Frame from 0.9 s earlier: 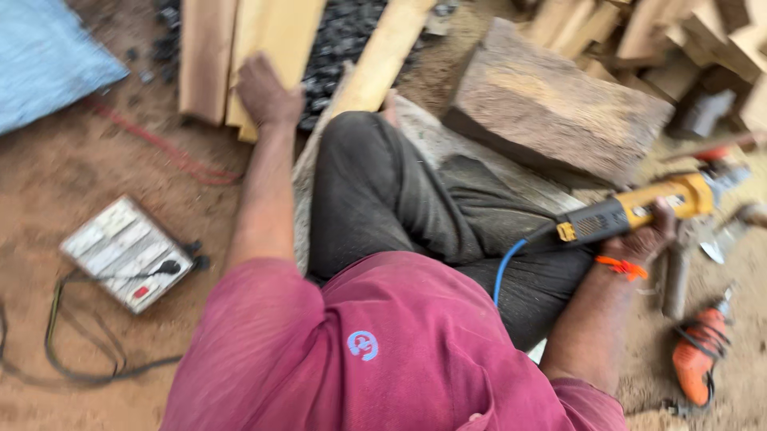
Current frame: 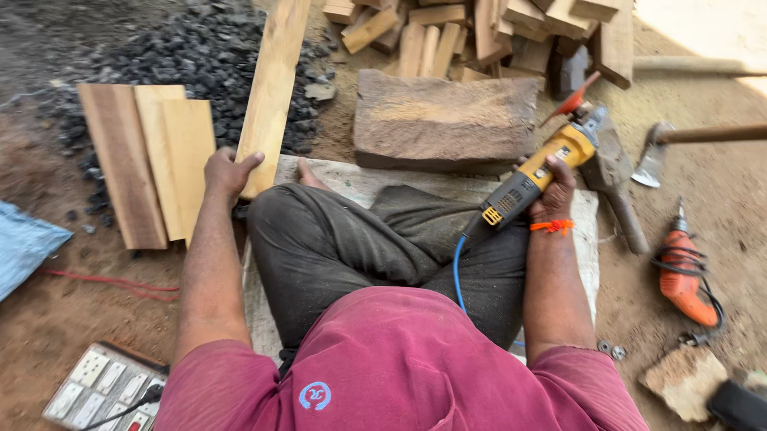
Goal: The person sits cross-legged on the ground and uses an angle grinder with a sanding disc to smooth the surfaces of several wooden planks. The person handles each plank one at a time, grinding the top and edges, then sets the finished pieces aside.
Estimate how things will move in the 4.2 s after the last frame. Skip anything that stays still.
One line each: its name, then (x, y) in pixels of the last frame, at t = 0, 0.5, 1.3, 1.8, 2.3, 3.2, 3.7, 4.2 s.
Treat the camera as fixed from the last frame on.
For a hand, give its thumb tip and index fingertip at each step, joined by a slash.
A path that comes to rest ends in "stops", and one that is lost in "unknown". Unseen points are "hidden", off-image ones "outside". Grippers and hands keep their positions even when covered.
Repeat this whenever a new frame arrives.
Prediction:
yellow angle grinder with red sanding disc: (543, 168) (551, 151) (545, 157) (543, 151) (567, 174) (541, 174) (545, 146) (532, 142)
light wooden plank with dark knot: (273, 90) (302, 97) (343, 108) (359, 114) (369, 114) (369, 132) (393, 127) (389, 128)
left hand: (262, 155)/(247, 160) (127, 4)/outside (232, 127)/(243, 100) (282, 115)/(290, 125) (292, 145)/(282, 108) (317, 171)/(283, 147) (315, 155)/(287, 139) (315, 158)/(282, 139)
right hand: (551, 160)/(542, 151) (552, 143)/(545, 128) (556, 145)/(541, 131) (552, 144)/(538, 124) (576, 168)/(553, 152) (542, 165)/(533, 153) (526, 157)/(541, 126) (512, 158)/(530, 130)

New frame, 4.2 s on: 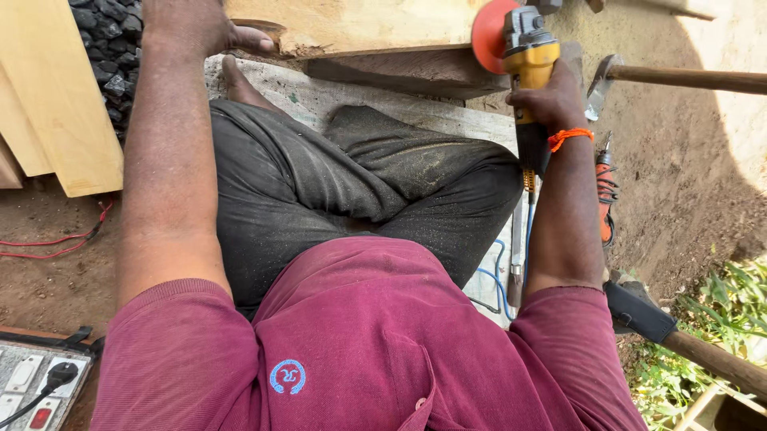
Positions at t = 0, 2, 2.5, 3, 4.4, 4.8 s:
yellow angle grinder with red sanding disc: (532, 86) (465, 76) (440, 52) (514, 62) (560, 72) (551, 64)
right hand: (507, 100)/(533, 69) (445, 104)/(457, 55) (430, 83)/(442, 32) (494, 83)/(507, 47) (538, 88)/(554, 66) (529, 78)/(550, 54)

